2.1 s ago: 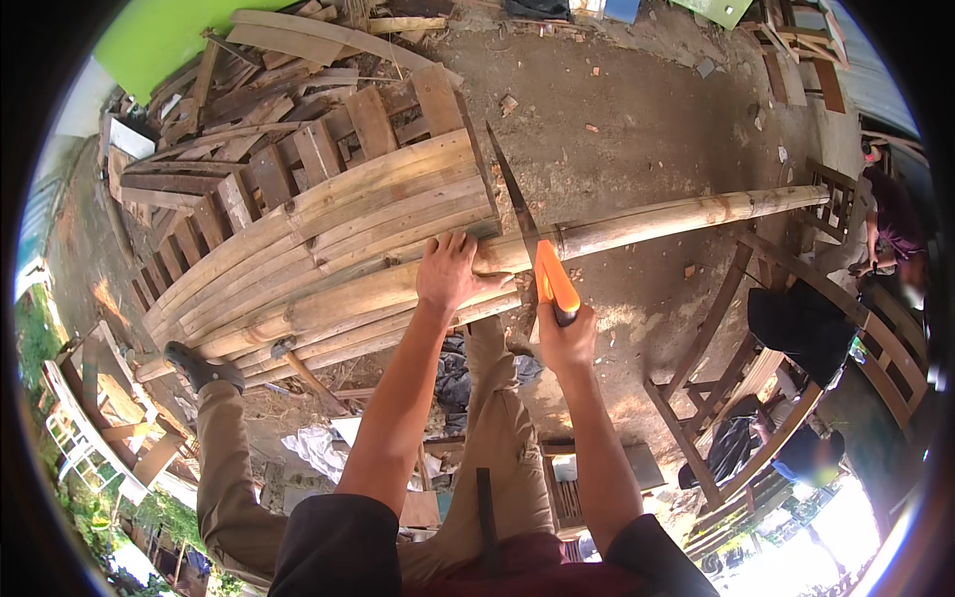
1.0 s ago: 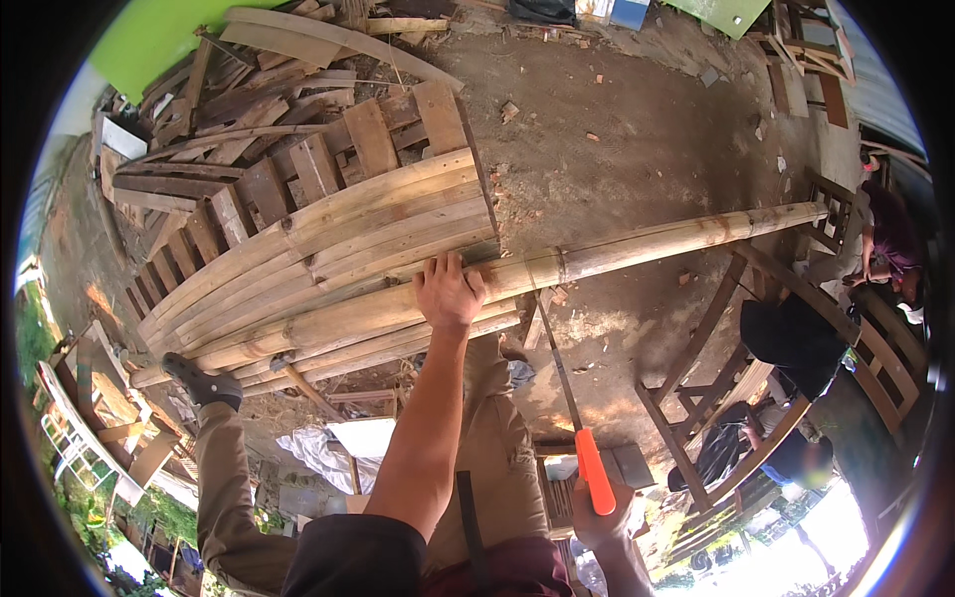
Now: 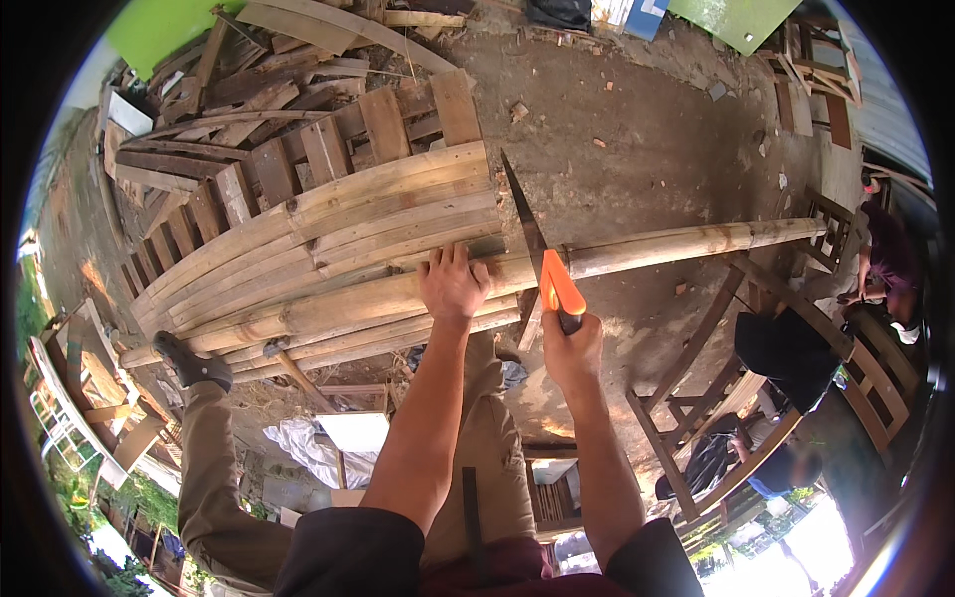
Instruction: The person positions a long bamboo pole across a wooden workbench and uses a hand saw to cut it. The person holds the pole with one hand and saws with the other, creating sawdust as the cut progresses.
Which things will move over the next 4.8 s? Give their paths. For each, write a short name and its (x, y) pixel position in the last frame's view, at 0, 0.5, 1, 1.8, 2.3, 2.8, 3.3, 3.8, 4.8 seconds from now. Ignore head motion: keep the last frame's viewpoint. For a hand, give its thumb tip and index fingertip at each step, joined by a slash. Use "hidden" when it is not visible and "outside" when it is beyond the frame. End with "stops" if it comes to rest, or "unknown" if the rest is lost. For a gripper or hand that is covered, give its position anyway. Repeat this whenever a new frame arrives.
hand saw with orange handle: (537, 251) (542, 297) (537, 274) (540, 292) (556, 341) (560, 385) (547, 310) (545, 311) (554, 363)
long bamboo pole: (507, 275) (506, 276) (502, 271) (486, 268) (496, 273) stops
left hand: (473, 264)/(463, 254) (472, 270)/(460, 256) (469, 262)/(457, 250) (436, 269)/(423, 263) (447, 273)/(435, 267) (449, 275)/(433, 268) (432, 259)/(402, 242) (417, 251)/(370, 305) (412, 270)/(367, 313)
right hand: (551, 331)/(555, 353) (547, 370)/(550, 383) (545, 348)/(546, 357) (535, 353)/(538, 356) (562, 417)/(562, 423) (564, 464)/(562, 465) (549, 383)/(549, 394) (545, 386)/(546, 399) (559, 444)/(559, 446)

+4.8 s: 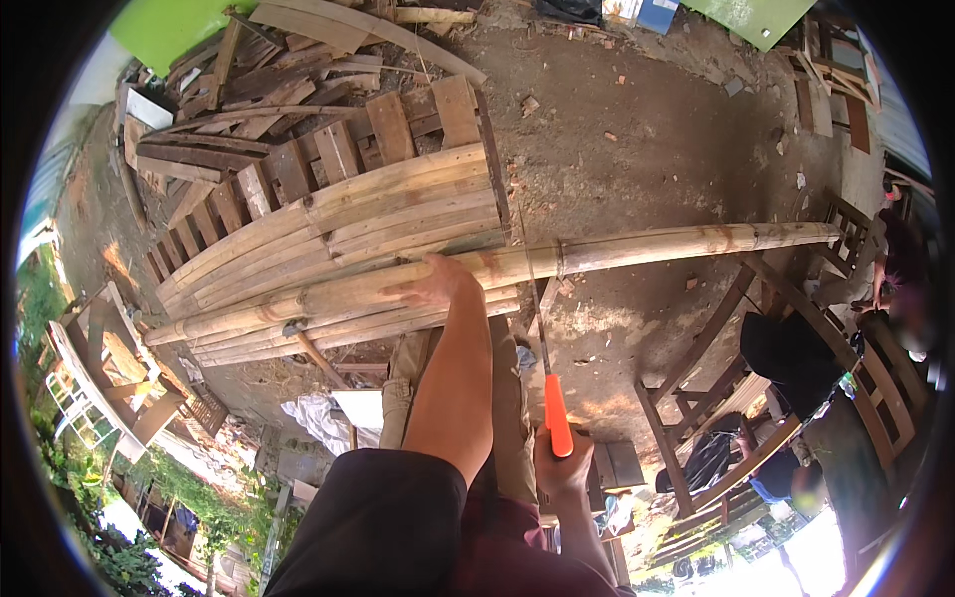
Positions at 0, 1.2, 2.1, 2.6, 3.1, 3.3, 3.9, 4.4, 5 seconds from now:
hand saw with orange handle: (545, 354) (546, 352) (536, 247) (533, 244) (546, 348) (542, 294) (537, 299) (545, 327) (536, 281)
left hand: (425, 257)/(381, 294) (492, 255)/(484, 249) (491, 249)/(488, 243) (473, 240)/(466, 217) (474, 249)/(464, 223) (477, 251)/(470, 224) (477, 265)/(467, 256) (477, 265)/(467, 261) (475, 247)/(466, 248)
right hand: (541, 429)/(541, 431) (539, 437)/(540, 437) (540, 301)/(543, 320) (529, 308)/(532, 315) (538, 429)/(539, 428) (541, 371)/(542, 382) (531, 372)/(532, 373) (543, 405)/(545, 420) (524, 333)/(526, 334)

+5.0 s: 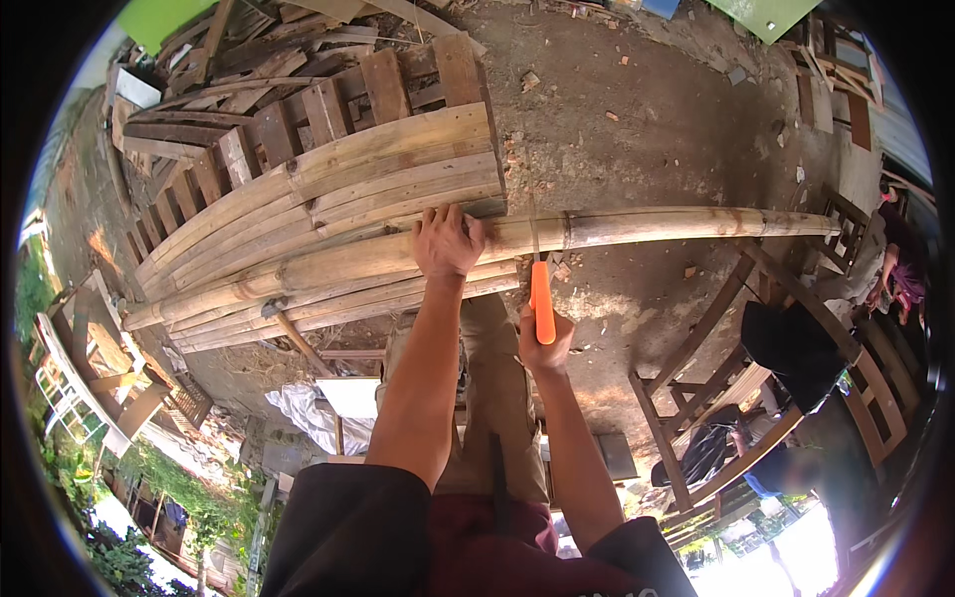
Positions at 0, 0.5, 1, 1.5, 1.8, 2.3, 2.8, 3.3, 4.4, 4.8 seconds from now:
hand saw with orange handle: (537, 254) (559, 304) (545, 305) (550, 291) (554, 370) (558, 366) (555, 305) (542, 238) (531, 200) (553, 261)
long bamboo pole: (504, 237) (510, 233) (499, 232) (503, 232) (499, 235) (502, 237) (504, 240) (506, 237) (498, 217) (504, 240)
left hand: (469, 218)/(459, 219) (489, 222)/(469, 214) (474, 208)/(454, 195) (465, 202)/(462, 208) (462, 207)/(456, 213) (466, 202)/(459, 208) (467, 208)/(461, 215) (470, 206)/(464, 214) (463, 168)/(457, 184) (475, 223)/(463, 223)
right hand: (523, 311)/(525, 313) (547, 379)/(551, 388) (532, 391)/(549, 375) (543, 365)/(552, 377) (555, 441)/(555, 437) (554, 429)/(557, 435) (553, 383)/(553, 386) (539, 311)/(546, 316) (519, 270)/(524, 268) (539, 340)/(540, 339)

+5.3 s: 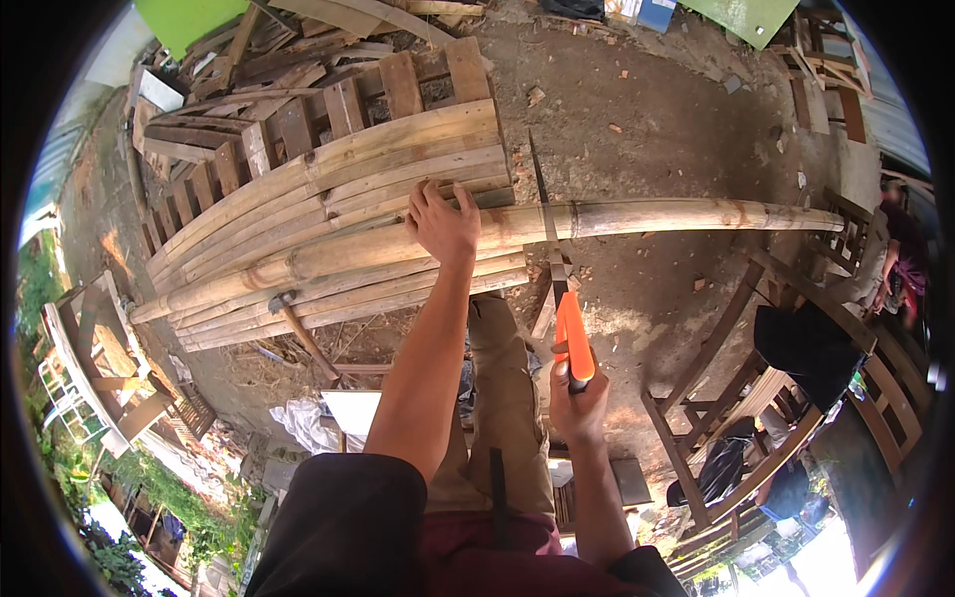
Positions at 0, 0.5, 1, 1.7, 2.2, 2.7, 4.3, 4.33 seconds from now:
hand saw with orange handle: (560, 275) (552, 244) (558, 271) (545, 228) (557, 268) (560, 333) (545, 233) (545, 236)
left hand: (456, 185)/(436, 185) (458, 179)/(459, 203) (478, 200)/(469, 210) (476, 215)/(468, 222) (478, 213)/(468, 218) (474, 215)/(467, 223) (493, 220)/(485, 217) (492, 221)/(484, 217)
right hand: (553, 359)/(554, 362) (549, 327)/(551, 340) (559, 354)/(559, 366) (547, 304)/(550, 311) (555, 356)/(558, 357) (559, 425)/(561, 424) (536, 297)/(539, 300) (540, 299)/(542, 303)

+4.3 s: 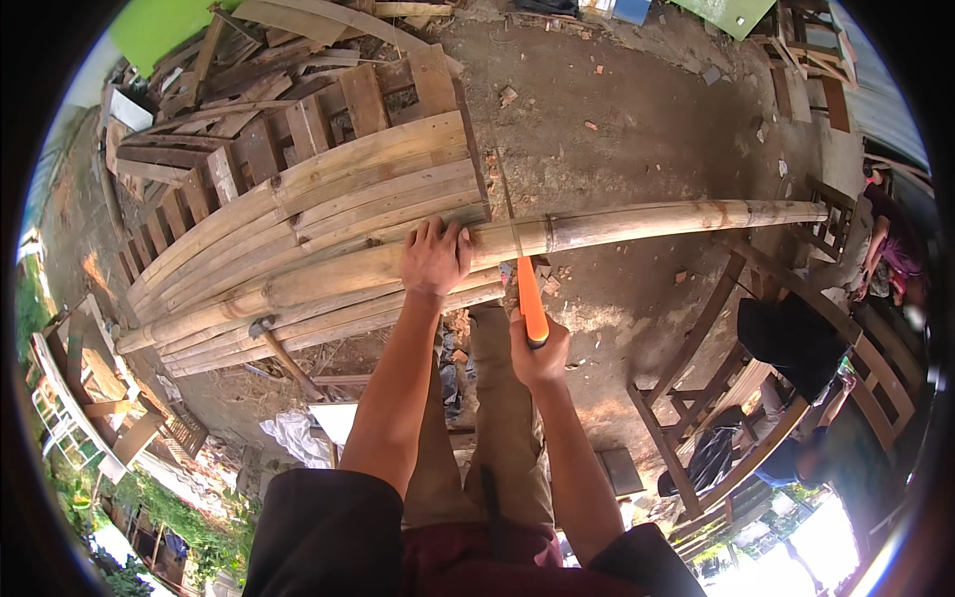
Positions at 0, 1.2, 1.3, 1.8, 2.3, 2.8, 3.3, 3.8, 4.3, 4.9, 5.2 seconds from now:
hand saw with orange handle: (519, 249) (524, 276) (539, 261) (553, 300) (540, 307) (530, 307) (531, 312) (533, 309) (535, 298) (541, 344) (511, 193)
long bamboo pole: (489, 243) (489, 240) (489, 239) (489, 232) (486, 218) (489, 236) (489, 236) (487, 239) stops
left hand: (466, 231)/(458, 227) (464, 231)/(460, 222) (462, 231)/(457, 222) (456, 219)/(449, 217) (473, 200)/(464, 201) (491, 227)/(479, 212) (455, 203)/(443, 203) (429, 216)/(424, 220) (436, 224)/(428, 226) (435, 224)/(431, 230) (439, 214)/(434, 220)
right hand: (515, 314)/(518, 317) (517, 341)/(518, 343) (529, 347)/(529, 353) (539, 378)/(540, 388) (535, 379)/(537, 388) (530, 379)/(532, 385) (526, 385)/(535, 392) (526, 394)/(533, 403) (537, 388)/(539, 386) (539, 410)/(540, 416) (510, 258)/(517, 263)

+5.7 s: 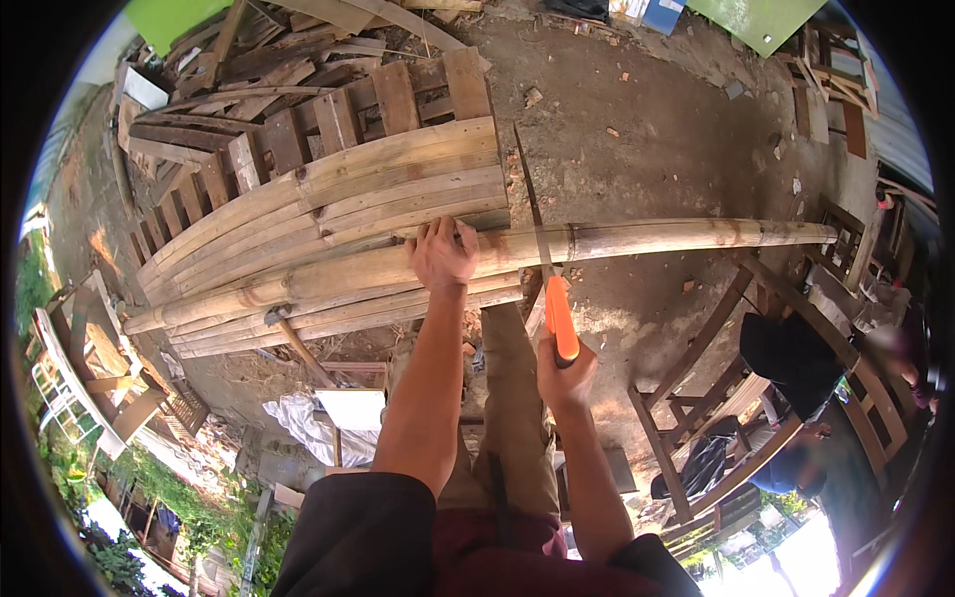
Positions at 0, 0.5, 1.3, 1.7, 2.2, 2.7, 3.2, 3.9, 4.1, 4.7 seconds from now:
hand saw with orange handle: (546, 261) (551, 239) (579, 286) (551, 316) (548, 317) (550, 273) (537, 264) (546, 282) (558, 303) (542, 230)
left hand: (462, 224)/(455, 231) (462, 186)/(457, 195) (472, 245)/(461, 243) (437, 234)/(412, 222) (418, 227)/(402, 268) (416, 230)/(401, 277) (419, 228)/(407, 267) (496, 215)/(487, 216) (494, 219)/(486, 219) (498, 225)/(489, 223)
right hand: (548, 339)/(547, 346) (559, 307)/(565, 320) (560, 360)/(558, 368) (540, 387)/(543, 387) (537, 390)/(542, 390) (549, 354)/(549, 359) (534, 331)/(536, 336) (538, 341)/(539, 347) (559, 387)/(562, 396) (539, 303)/(542, 307)

